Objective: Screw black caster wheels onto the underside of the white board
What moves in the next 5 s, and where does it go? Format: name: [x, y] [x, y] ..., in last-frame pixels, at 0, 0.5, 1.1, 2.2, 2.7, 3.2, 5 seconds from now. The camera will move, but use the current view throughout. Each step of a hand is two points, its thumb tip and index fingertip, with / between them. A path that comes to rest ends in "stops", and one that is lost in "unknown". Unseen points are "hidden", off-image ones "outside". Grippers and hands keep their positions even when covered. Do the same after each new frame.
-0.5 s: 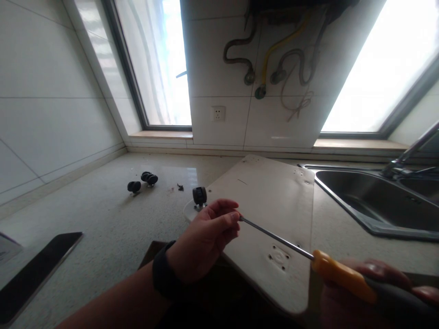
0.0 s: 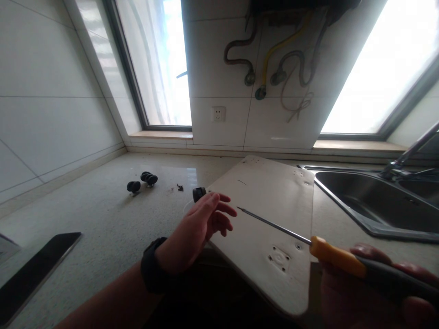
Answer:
yellow and black screwdriver: [327, 251] [274, 175] [217, 166] [215, 166] [214, 168] [215, 168] [206, 163]
white board: [264, 214] [264, 214] [253, 211] stops
small dark screw: [239, 208] [218, 196] [198, 199] [196, 196] stops
left hand: [221, 192]/[230, 203] [178, 196]/[184, 202] [194, 203]/[204, 202] [192, 201]/[205, 209] [190, 201]/[205, 210] [188, 200]/[205, 211] [187, 200]/[202, 208]
right hand: [401, 294]/[411, 271] [305, 155]/[318, 146] [220, 144]/[222, 138] [220, 146]/[221, 140] [221, 148]/[221, 141] [221, 149]/[224, 141] [211, 150]/[203, 132]

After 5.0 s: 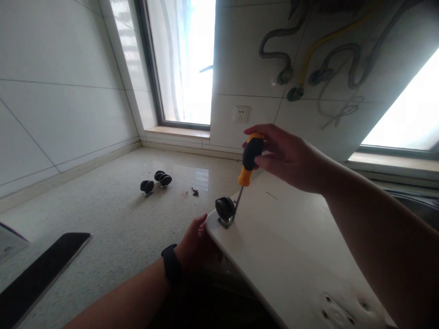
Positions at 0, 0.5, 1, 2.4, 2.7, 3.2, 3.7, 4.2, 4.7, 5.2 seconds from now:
yellow and black screwdriver: [245, 176] [256, 183] [252, 189] [242, 180] [244, 181] [242, 181] [242, 182] [241, 183] [246, 186] [241, 183]
black caster wheel: [225, 209] [225, 210] [219, 217] [223, 209] stops
left hand: [208, 214]/[225, 225] [216, 216]/[219, 204] [217, 222]/[213, 209] [227, 265]/[221, 205] [228, 264]/[221, 205] [227, 263]/[221, 205] stops
right hand: [254, 161]/[245, 137] [256, 160]/[273, 150] [250, 172]/[262, 160] [253, 149]/[234, 132] [249, 158]/[243, 137] [246, 159]/[242, 134] [253, 160]/[244, 131] [251, 165]/[242, 133] [239, 177]/[253, 148] [236, 168]/[253, 140]

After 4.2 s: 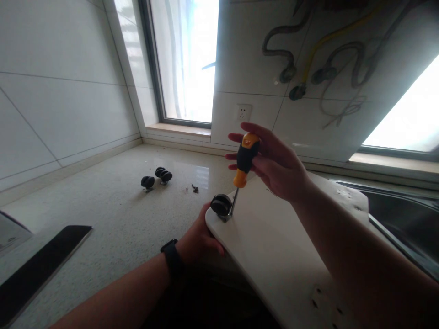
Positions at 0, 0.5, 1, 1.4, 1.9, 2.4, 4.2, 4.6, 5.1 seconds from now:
right hand: [250, 161]/[242, 130] [238, 173]/[253, 144] [236, 164]/[253, 136] [248, 161]/[240, 132] [243, 162]/[244, 130] [236, 165]/[248, 142] [240, 175]/[244, 140] [247, 163]/[250, 142] [239, 162]/[253, 142]

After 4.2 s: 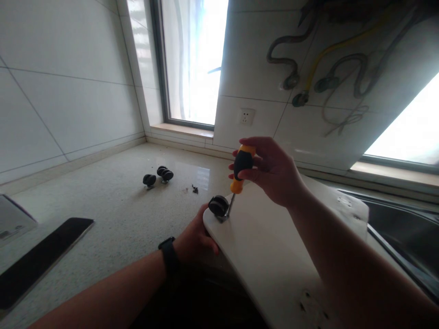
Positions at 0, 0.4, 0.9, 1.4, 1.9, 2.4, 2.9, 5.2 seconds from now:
yellow and black screwdriver: [237, 185] [240, 184] [243, 183] [238, 185] [240, 186] [239, 184] [241, 178] [374, 302]
white board: [281, 236] [280, 236] [280, 235] [280, 235] [280, 235] [280, 235] [282, 231] [297, 218]
black caster wheel: [218, 207] [219, 206] [219, 206] [219, 207] [218, 206] [218, 206] [221, 202] [229, 180]
left hand: [218, 258]/[218, 203] [217, 258]/[217, 203] [217, 257]/[218, 204] [217, 257]/[218, 203] [216, 257]/[217, 203] [217, 257]/[218, 204] [220, 248]/[220, 202] [217, 234]/[220, 255]
right hand: [238, 177]/[244, 144] [246, 165]/[249, 146] [238, 164]/[252, 146] [237, 170]/[242, 145] [239, 168]/[241, 147] [233, 174]/[244, 146] [232, 165]/[242, 140] [389, 259]/[370, 260]

